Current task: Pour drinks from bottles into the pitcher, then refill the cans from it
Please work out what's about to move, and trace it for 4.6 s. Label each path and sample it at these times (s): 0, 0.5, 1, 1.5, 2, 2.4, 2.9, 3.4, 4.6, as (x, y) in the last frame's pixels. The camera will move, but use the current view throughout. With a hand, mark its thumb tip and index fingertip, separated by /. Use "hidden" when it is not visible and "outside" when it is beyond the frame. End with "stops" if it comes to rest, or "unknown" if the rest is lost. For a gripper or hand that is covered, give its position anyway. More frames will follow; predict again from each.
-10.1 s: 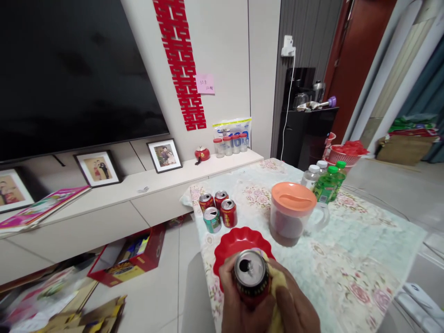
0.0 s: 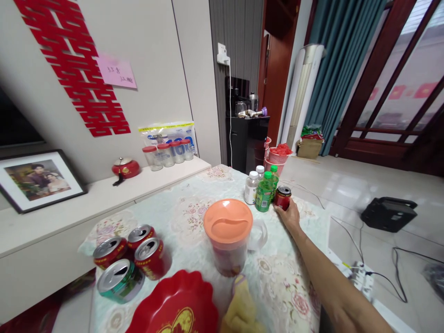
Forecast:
red can with gold lettering: (152, 258) (152, 258) (152, 258) (156, 256) (162, 290) (168, 311) (171, 309) stops
right hand: (279, 201)/(283, 198) (288, 214)/(292, 212) unknown

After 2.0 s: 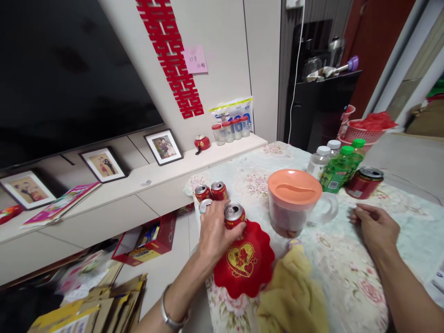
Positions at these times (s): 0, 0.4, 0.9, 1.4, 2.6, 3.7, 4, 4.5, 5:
red can with gold lettering: (234, 220) (238, 235) (239, 235) stops
clear pitcher with orange lid: (292, 203) (292, 203) (292, 203) (291, 204) hidden (258, 225) (256, 224) (253, 223) (252, 222)
left hand: (238, 220)/(232, 204) (243, 239)/(236, 220) (244, 239)/(233, 219) (245, 239)/(234, 221) (246, 242)/(234, 219) stops
right hand: (351, 208)/(356, 205) (359, 203)/(360, 206) (350, 210)/(335, 206) (327, 197)/(328, 212) unknown

